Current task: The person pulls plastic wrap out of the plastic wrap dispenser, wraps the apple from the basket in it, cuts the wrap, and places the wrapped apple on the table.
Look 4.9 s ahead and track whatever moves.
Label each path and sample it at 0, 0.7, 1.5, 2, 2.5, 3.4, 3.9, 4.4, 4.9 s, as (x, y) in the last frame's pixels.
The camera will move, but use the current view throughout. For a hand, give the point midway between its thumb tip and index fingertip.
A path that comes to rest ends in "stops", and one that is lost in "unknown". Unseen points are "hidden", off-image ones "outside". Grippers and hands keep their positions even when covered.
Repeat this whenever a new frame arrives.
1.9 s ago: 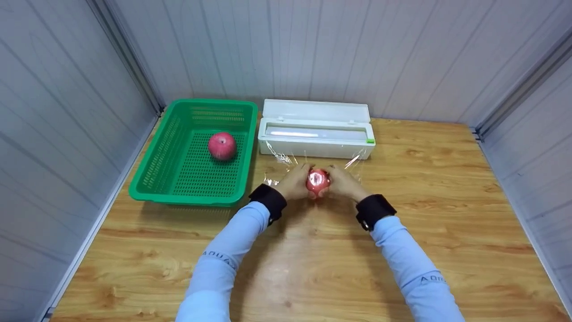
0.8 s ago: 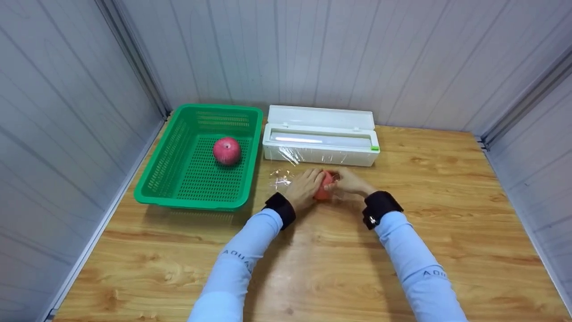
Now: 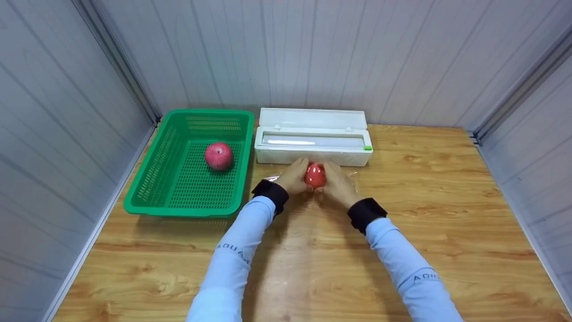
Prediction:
red-orange apple: (315, 176) (312, 166) (312, 163) (312, 166) (317, 166) (317, 165) (317, 165) (325, 170) (310, 163)
clear plastic wrap sheet: (315, 174) (312, 165) (311, 162) (311, 164) (316, 165) (315, 166) (316, 166) (331, 172) (308, 165)
left hand: (310, 175) (307, 166) (306, 161) (306, 161) (314, 163) (315, 164) (314, 163) (326, 170) (339, 183)
right hand: (313, 175) (316, 168) (315, 162) (316, 161) (314, 162) (316, 163) (317, 159) (338, 141) (357, 149)

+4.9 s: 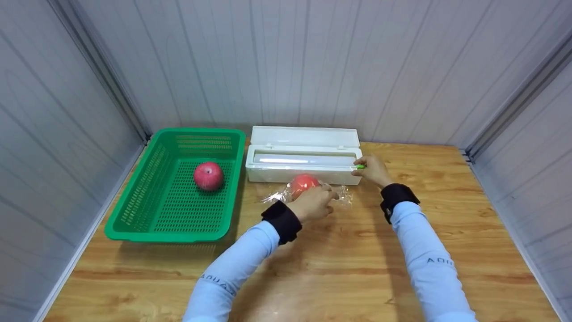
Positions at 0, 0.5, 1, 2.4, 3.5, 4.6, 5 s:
left hand: (332, 203) (337, 193) (356, 168) (341, 166) (341, 161) (339, 160) (333, 159)

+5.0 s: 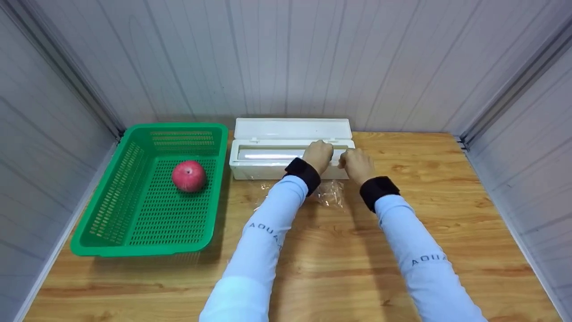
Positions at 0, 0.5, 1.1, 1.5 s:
left hand: (323, 153) (307, 156) (291, 155) unknown

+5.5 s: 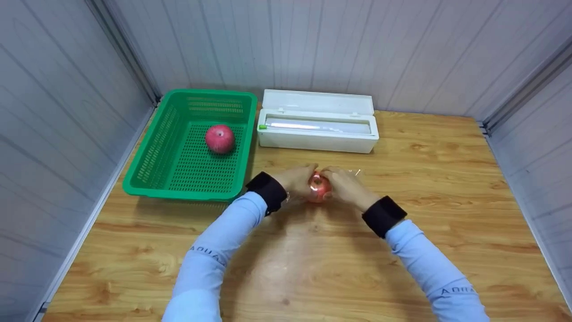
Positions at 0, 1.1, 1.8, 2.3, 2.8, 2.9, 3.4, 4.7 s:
red-orange apple: (318, 186) (321, 176) (324, 195) (334, 187) (344, 183) (346, 183) (344, 182) (339, 184)
clear plastic wrap sheet: (319, 185) (323, 176) (323, 195) (332, 188) (339, 182) stops
left hand: (317, 181) (315, 175) (316, 183) (311, 167) (288, 176) (285, 176) (279, 177) (287, 162)
right hand: (319, 185) (326, 186) (322, 191) (335, 183) (345, 178) stops

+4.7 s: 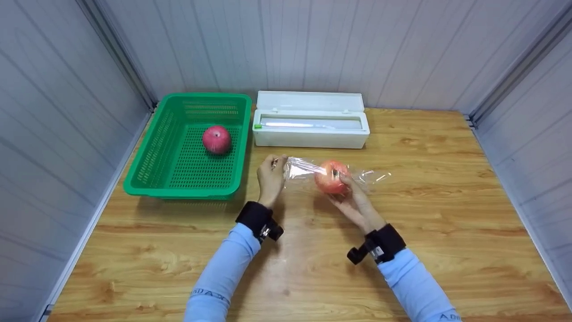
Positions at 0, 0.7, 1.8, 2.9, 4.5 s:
red-orange apple: (333, 177) (327, 177) (322, 182) (314, 191) (299, 199)
clear plastic wrap sheet: (331, 175) (328, 177) (330, 180) (325, 187) (316, 198)
left hand: (282, 159) (286, 168) (297, 171) (305, 179) (290, 189)
right hand: (336, 173) (334, 171) (328, 179) (318, 189) (343, 185)

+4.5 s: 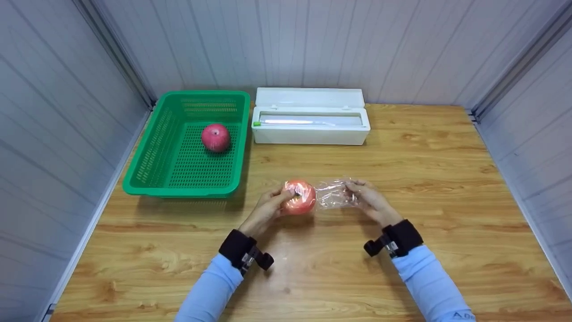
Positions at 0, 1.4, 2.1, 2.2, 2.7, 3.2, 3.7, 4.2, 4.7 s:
red-orange apple: (299, 197) (301, 198) (302, 198) (303, 200) (309, 206) (314, 206) (313, 202) (311, 198) (308, 194)
left hand: (290, 186) (294, 190) (295, 193) (295, 195) (299, 200) (305, 200) (305, 196) stops
right hand: (343, 182) (336, 176) (347, 176) (347, 178) (326, 188) unknown

